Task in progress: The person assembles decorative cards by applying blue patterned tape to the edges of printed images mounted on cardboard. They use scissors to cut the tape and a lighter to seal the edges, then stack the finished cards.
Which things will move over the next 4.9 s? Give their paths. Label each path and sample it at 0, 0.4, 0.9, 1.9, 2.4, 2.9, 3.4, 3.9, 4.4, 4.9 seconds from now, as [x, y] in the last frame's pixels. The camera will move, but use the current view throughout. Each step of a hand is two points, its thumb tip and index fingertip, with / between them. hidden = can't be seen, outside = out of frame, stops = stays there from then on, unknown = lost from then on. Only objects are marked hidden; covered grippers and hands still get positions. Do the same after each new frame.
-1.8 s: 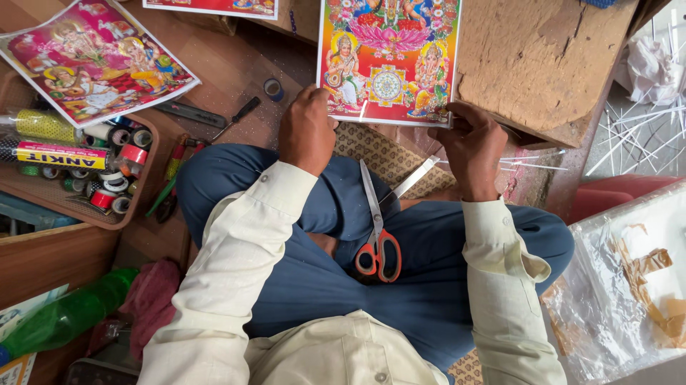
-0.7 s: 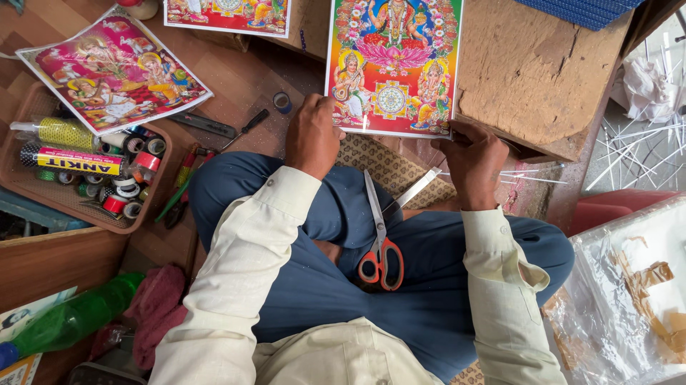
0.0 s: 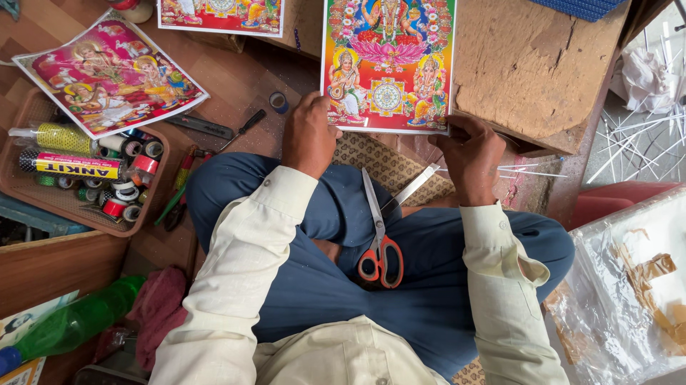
roll of blue dotted tape: [279, 102] [279, 102] [279, 102] [279, 102] [279, 102] [279, 102] [279, 102] [279, 102] [278, 102] [334, 159]
left hand: [335, 129]/[328, 101] [337, 129]/[329, 111] [337, 129]/[328, 110] [346, 133]/[334, 100] [342, 138]/[316, 88] [333, 129]/[310, 88] [301, 87]/[292, 83] [270, 124]/[268, 97] [285, 116]/[277, 106] [322, 170]/[316, 165]
right hand: [432, 139]/[448, 119] [431, 139]/[448, 119] [432, 139]/[450, 119] [442, 134]/[458, 116] [451, 141]/[476, 117] [447, 139]/[466, 121] [498, 126]/[507, 113] [498, 114]/[505, 110] [497, 116]/[503, 112] [391, 181]/[383, 159]

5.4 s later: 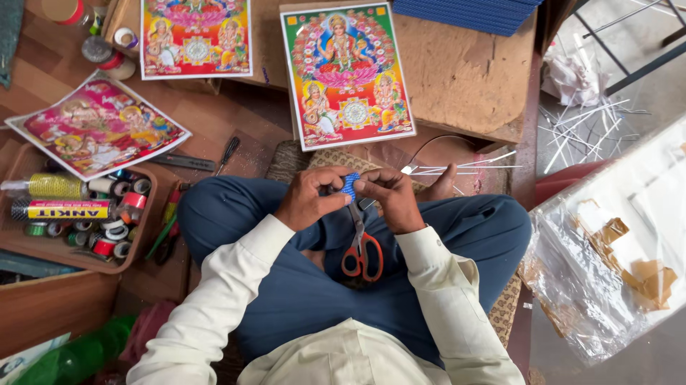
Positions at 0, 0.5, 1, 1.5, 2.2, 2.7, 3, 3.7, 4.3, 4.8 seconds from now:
roll of blue dotted tape: [350, 187] [352, 180] [283, 169] [284, 166] [285, 164] [286, 163] [286, 162] [287, 162] [292, 165] [296, 164]
left hand: [347, 199]/[338, 193] [351, 192]/[344, 189] [309, 170]/[283, 177] [302, 165]/[298, 163] [303, 162]/[300, 160] [307, 160]/[302, 158] [307, 157]/[302, 158] [306, 159]/[305, 159] [312, 157]/[312, 159] [315, 156]/[314, 158]
right hand: [359, 184]/[358, 182] [359, 179]/[362, 179] [423, 148]/[424, 156] [422, 150]/[421, 157] [422, 146]/[421, 154] [425, 146]/[426, 154] [425, 144]/[427, 153] [423, 143]/[424, 148] [424, 135]/[438, 127] [363, 173]/[368, 136]

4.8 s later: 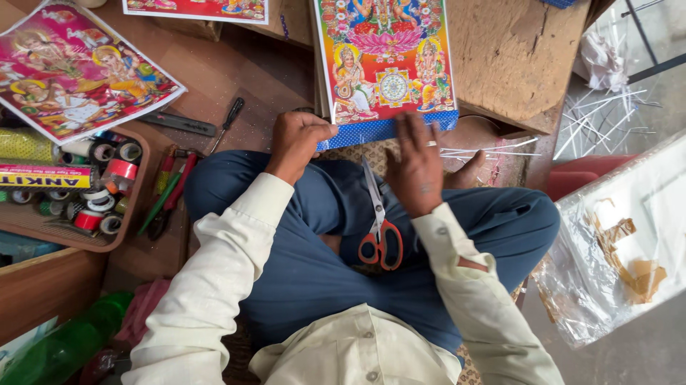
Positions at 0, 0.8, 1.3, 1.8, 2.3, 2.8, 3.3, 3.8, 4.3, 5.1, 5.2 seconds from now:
roll of blue dotted tape: [315, 137] [309, 137] [310, 136] [327, 142] [339, 136] [328, 135] [329, 134] [328, 132] [326, 133] hidden hidden
orange-handled scissors: [379, 215] [379, 215] [379, 215] [380, 211] [383, 215] [360, 211] [364, 199] [363, 199] [380, 219] [366, 229] [366, 229]
left hand: [334, 129]/[332, 130] [331, 128]/[330, 129] [332, 127]/[329, 128] [344, 129]/[345, 129] [347, 130]/[342, 107] [338, 130]/[344, 108] [340, 131]/[346, 109] [341, 131]/[346, 109] [334, 124]/[331, 99] [257, 91]/[258, 66] [263, 90]/[253, 74]
right hand: [387, 152]/[399, 112] [442, 119]/[440, 105] [457, 124]/[446, 101] [361, 248]/[378, 220] [393, 230]/[385, 230] [361, 234]/[349, 216] [358, 221]/[352, 201] [355, 225]/[352, 201] [368, 244]/[387, 215] [379, 121]/[376, 112] [381, 123]/[379, 114]

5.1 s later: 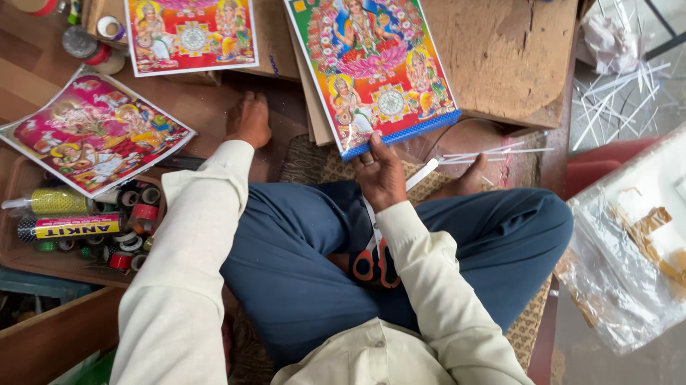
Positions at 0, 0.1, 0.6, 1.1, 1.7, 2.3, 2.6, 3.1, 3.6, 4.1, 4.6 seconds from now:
colorful Lakshmi picture card on cardboard: [374, 66] [374, 68] [482, 110] [549, 236] [530, 232] [508, 224] [516, 228] [611, 200] [558, 229] [535, 200] [498, 168]
left hand: [262, 124]/[260, 101] [267, 122]/[256, 109] [352, 84]/[323, 49] [437, 207]/[436, 202] [424, 206]/[422, 199] [413, 200]/[414, 191] [412, 199]/[413, 189] [419, 168]/[420, 156] [403, 193]/[407, 178] [385, 183]/[388, 162] [354, 163]/[366, 146]
right hand: [376, 139]/[373, 129] [378, 140]/[377, 131] [492, 190]/[501, 155] [562, 266]/[637, 270] [534, 229]/[601, 223] [563, 188]/[617, 180] [541, 230]/[592, 224] [665, 289]/outside [670, 212]/[676, 174] [604, 220]/[584, 189] [611, 324]/[569, 233]

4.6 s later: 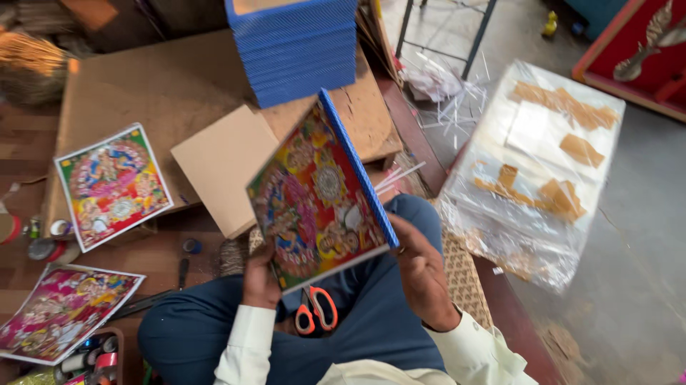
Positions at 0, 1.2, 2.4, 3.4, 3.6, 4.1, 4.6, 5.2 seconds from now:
colorful Lakshmi picture card on cardboard: [314, 196] [322, 237] [244, 177] [243, 169] stops
roll of blue dotted tape: [191, 246] [191, 246] [191, 246] hidden hidden [182, 215] [282, 241] [282, 245]
left hand: [270, 245]/[279, 228] [264, 263]/[271, 260] [231, 235]/[230, 237] [207, 255]/[203, 250] [204, 255]/[203, 250] [190, 223]/[184, 220] [287, 251]/[282, 242] [294, 253]/[283, 250]
right hand: [414, 258]/[380, 214] [389, 167]/[375, 169] [311, 200]/[313, 208] [323, 192]/[323, 196] [313, 193]/[310, 204] [302, 196]/[300, 208] [294, 238]/[287, 231] [295, 239]/[295, 238]

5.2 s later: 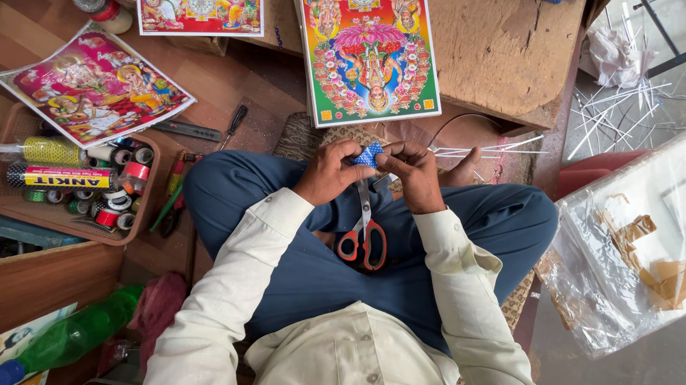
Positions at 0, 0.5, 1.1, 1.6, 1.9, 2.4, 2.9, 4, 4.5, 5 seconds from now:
roll of blue dotted tape: [367, 157] [312, 151] [297, 144] [297, 144] [297, 145] [303, 142] [301, 141] [305, 143] [310, 138] [323, 135]
left hand: [372, 172]/[360, 160] [339, 155]/[319, 154] [321, 138]/[304, 141] [323, 138]/[304, 146] [321, 141]/[302, 153] [327, 137]/[311, 129] [323, 132]/[316, 133] [322, 130]/[319, 132] [326, 126]/[324, 128] [340, 121]/[335, 126]
right hand: [381, 157]/[381, 156] [425, 133]/[424, 136] [441, 130]/[439, 132] [441, 130]/[439, 134] [441, 127]/[440, 134] [444, 124]/[445, 133] [444, 124]/[444, 134] [450, 120]/[449, 119] [353, 157]/[354, 118] [394, 110]/[422, 87]

